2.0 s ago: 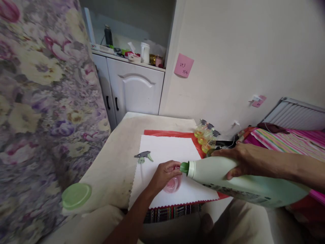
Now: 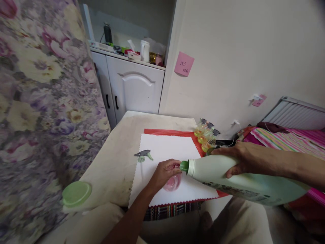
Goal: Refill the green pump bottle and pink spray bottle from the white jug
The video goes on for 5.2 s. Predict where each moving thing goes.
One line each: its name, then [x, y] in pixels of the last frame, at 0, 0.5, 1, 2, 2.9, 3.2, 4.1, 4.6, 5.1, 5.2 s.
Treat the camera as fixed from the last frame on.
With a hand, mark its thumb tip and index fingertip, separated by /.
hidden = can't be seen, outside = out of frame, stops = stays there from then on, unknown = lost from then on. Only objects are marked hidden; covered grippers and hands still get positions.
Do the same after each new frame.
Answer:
white detergent jug: [243, 180] [243, 180] [243, 180] [242, 180] [236, 190] [226, 170] [176, 138] stops
pink spray bottle: [172, 180] [172, 181] [172, 181] [172, 181] [172, 181] [173, 179] [172, 172] [174, 173] [185, 173] [187, 173]
left hand: [182, 171]/[183, 166] [182, 170]/[184, 166] [182, 171]/[183, 166] [182, 170]/[183, 166] [182, 171]/[183, 166] [180, 170]/[181, 163] [175, 177]/[179, 166] [178, 171]/[179, 163] [186, 166]/[186, 160] [186, 166]/[185, 159]
right hand: [228, 177]/[211, 157] [228, 177]/[211, 157] [227, 176]/[212, 157] [228, 177]/[213, 159] [229, 184]/[217, 163] [229, 162]/[224, 145] [183, 141]/[186, 132] [196, 151]/[198, 141] [199, 172]/[196, 162] [197, 178]/[195, 163]

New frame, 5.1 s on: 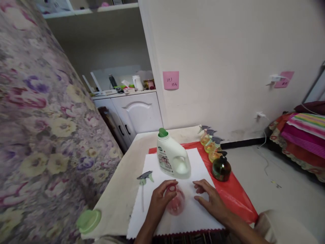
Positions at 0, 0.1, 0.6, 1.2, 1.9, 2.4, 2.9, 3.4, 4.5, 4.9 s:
grey and green spray trigger head: [145, 177] [145, 177] [145, 177] [145, 180] [136, 177] [157, 174] [169, 190] stops
left hand: [175, 193]/[177, 183] [176, 192]/[177, 183] [155, 200]/[155, 194] [147, 181]/[143, 183] [146, 179]/[143, 176] [167, 174]/[161, 168] [178, 191]/[172, 182] [178, 190]/[174, 181] [176, 191]/[176, 178] [178, 193]/[176, 181]
right hand: [197, 196]/[192, 184] [195, 204]/[191, 186] [182, 217]/[180, 186] [182, 214]/[179, 187] [183, 214]/[180, 187] [183, 215]/[180, 186] [183, 215]/[180, 186] [181, 214]/[180, 185] [177, 217]/[178, 182] [179, 219]/[176, 181]

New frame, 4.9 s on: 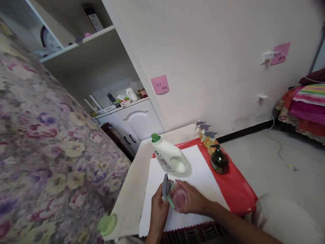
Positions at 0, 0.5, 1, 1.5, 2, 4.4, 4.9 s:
pink spray bottle: [179, 198] [181, 198] [180, 198] [184, 204] [187, 212] [197, 213] [197, 214]
left hand: [174, 192]/[172, 181] [177, 193]/[174, 180] [175, 192]/[171, 178] [177, 194]/[173, 179] [175, 189]/[172, 182] [176, 193]/[178, 186] [177, 194]/[179, 185]
right hand: [180, 215]/[176, 181] [182, 216]/[177, 181] [181, 215]/[175, 182] [188, 221]/[178, 187] [192, 213]/[178, 194] [197, 197]/[180, 202] [198, 201]/[183, 211]

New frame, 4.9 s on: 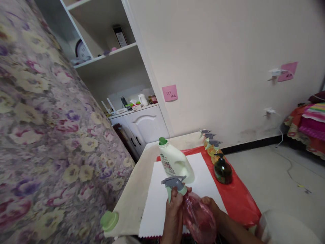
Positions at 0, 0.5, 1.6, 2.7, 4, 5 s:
left hand: [181, 193]/[182, 186] [180, 192]/[176, 185] [175, 192]/[167, 190] [180, 196]/[181, 188] [180, 197]/[180, 189] [178, 197]/[178, 188]
right hand: [200, 204]/[185, 212] [201, 206]/[185, 206] [197, 211]/[186, 198] [201, 211]/[188, 200] stops

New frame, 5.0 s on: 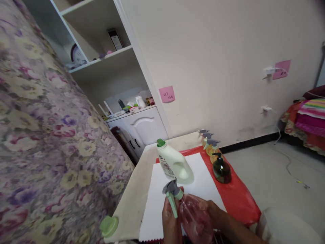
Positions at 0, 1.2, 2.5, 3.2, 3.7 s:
pink spray bottle: [194, 218] [190, 221] [191, 216] [187, 205] [187, 208]
grey and green spray trigger head: [172, 190] [171, 191] [173, 190] [176, 190] [179, 191]
left hand: [177, 199]/[177, 189] [179, 200]/[180, 194] [184, 197]/[182, 190] [185, 198]/[184, 191] [170, 207]/[167, 197]
right hand: [200, 213]/[186, 201] [196, 226]/[183, 204] [196, 226]/[184, 198] [189, 221]/[185, 189] [189, 228]/[190, 188]

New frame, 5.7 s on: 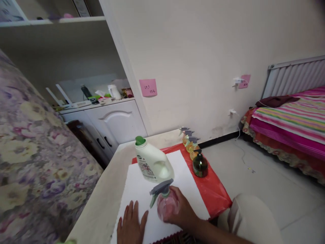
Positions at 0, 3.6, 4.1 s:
pink spray bottle: [168, 205] [211, 180] [211, 180]
grey and green spray trigger head: [161, 188] [208, 165] [209, 165]
right hand: [165, 222]/[167, 189] [207, 187]/[213, 169] [207, 188]/[214, 168]

